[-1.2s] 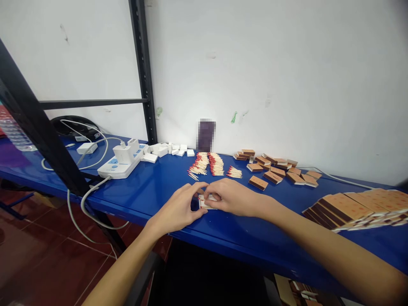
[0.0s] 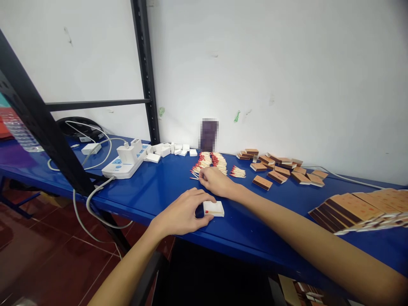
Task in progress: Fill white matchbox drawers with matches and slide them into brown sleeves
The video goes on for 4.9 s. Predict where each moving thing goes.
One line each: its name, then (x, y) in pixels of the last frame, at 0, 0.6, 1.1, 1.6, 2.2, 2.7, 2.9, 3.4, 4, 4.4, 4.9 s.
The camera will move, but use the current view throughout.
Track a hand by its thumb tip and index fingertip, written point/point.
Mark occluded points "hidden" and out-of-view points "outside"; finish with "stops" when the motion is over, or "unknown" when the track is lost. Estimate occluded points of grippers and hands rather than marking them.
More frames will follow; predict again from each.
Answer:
white matchbox drawer: (214, 208) (209, 201) (213, 207) (212, 207) (213, 207) (208, 199) stops
left hand: (211, 216)/(217, 205) (209, 207)/(207, 199) (211, 215)/(210, 206) (211, 216)/(210, 205) (211, 214)/(208, 205) (207, 205)/(203, 198) (207, 206)/(204, 199) (208, 206)/(205, 200) (209, 207)/(207, 190) (208, 208)/(210, 192) (209, 205)/(210, 194)
right hand: (202, 179)/(201, 182) (222, 195)/(225, 200) (197, 177)/(199, 179) (198, 175)/(197, 175) (204, 179)/(203, 182) (212, 183)/(211, 186) (206, 172)/(205, 169) (208, 170)/(209, 174) (219, 196)/(221, 200) (218, 199)/(220, 203) (215, 190)/(215, 195)

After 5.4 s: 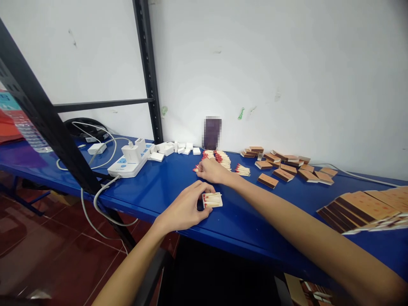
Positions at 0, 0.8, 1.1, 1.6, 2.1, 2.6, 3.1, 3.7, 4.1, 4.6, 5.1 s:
white matchbox drawer: (212, 201) (213, 199) (214, 200) (207, 192) (196, 184) stops
left hand: (210, 208)/(217, 197) (212, 204)/(216, 193) (213, 206)/(219, 194) (207, 197)/(209, 186) (194, 189)/(196, 175) (194, 189)/(197, 177) (195, 189)/(197, 175) (194, 190)/(197, 176) (194, 189)/(195, 176) (194, 190)/(196, 182) (196, 191)/(199, 179)
right hand: (199, 174)/(202, 177) (234, 173)/(232, 173) (224, 179)/(221, 177) (207, 174)/(207, 177) (206, 176)/(205, 179) (203, 171)/(204, 174) (202, 180)/(202, 182) (204, 174)/(204, 176) (204, 176)/(205, 181) (205, 175)/(203, 177) (199, 181)/(203, 186)

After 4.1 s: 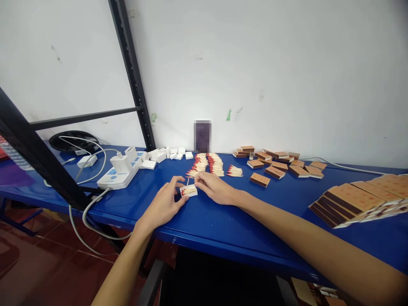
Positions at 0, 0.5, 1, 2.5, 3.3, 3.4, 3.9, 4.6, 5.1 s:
left hand: (187, 197)/(187, 183) (187, 197)/(189, 189) (189, 198)/(191, 186) (189, 199)/(192, 192) (186, 198)/(189, 178) (187, 198)/(189, 178) (187, 197)/(192, 187) (188, 198)/(198, 190) (188, 198)/(189, 179)
right hand: (196, 182)/(198, 186) (197, 181)/(195, 182) (192, 188)/(196, 192) (198, 177)/(197, 179) (200, 180)/(200, 183) (199, 180)/(201, 183) (199, 175)/(199, 178) (199, 178)/(200, 180) (196, 185)/(196, 188)

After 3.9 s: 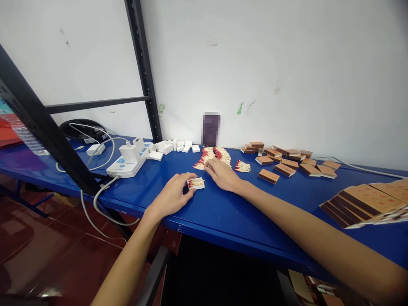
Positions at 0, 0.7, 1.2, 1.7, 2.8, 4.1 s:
left hand: (194, 188)/(199, 178) (195, 189)/(205, 181) (195, 189)/(196, 170) (194, 191)/(199, 176) (193, 188)/(195, 181) (197, 191)/(194, 190)
right hand: (205, 167)/(205, 170) (206, 170)/(207, 173) (202, 177)/(203, 179) (203, 169)/(203, 172) (205, 178)/(205, 180) (211, 179)/(212, 179)

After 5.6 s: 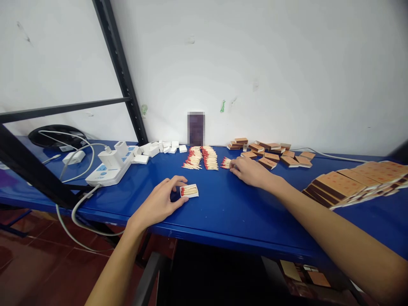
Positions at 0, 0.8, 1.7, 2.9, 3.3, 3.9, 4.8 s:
white matchbox drawer: (189, 191) (211, 193) stops
left hand: (187, 197)/(188, 184) (209, 198)/(212, 185) (210, 199)/(213, 187) (210, 199)/(220, 186) (210, 200)/(218, 185) (210, 200)/(214, 176) (208, 199)/(211, 172)
right hand: (232, 169)/(232, 171) (226, 173)/(227, 176) (229, 167)/(231, 170) (229, 167)/(228, 168) (228, 167)/(228, 169) (215, 187)/(217, 191) (219, 178)/(221, 182)

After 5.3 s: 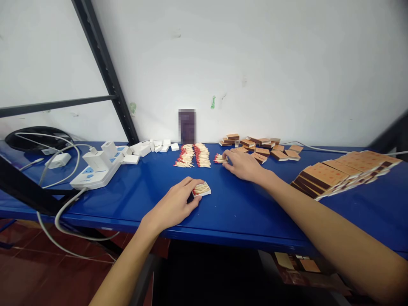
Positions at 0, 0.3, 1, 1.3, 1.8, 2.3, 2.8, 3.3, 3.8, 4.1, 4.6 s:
red-tipped match: hidden hidden hidden hidden hidden (216, 169) (204, 180) hidden hidden hidden hidden
left hand: (200, 195)/(208, 183) (200, 195)/(208, 184) (201, 195)/(206, 175) (200, 196)/(206, 176) (200, 196)/(204, 172) stops
right hand: (225, 162)/(224, 159) (224, 161)/(225, 164) (224, 162)/(224, 164) (224, 162)/(225, 165) (214, 168)/(215, 172) (221, 169)/(223, 171) (209, 183)/(211, 186) (214, 175)/(217, 178) (217, 166)/(215, 168) (224, 163)/(224, 164) (217, 166)/(219, 170)

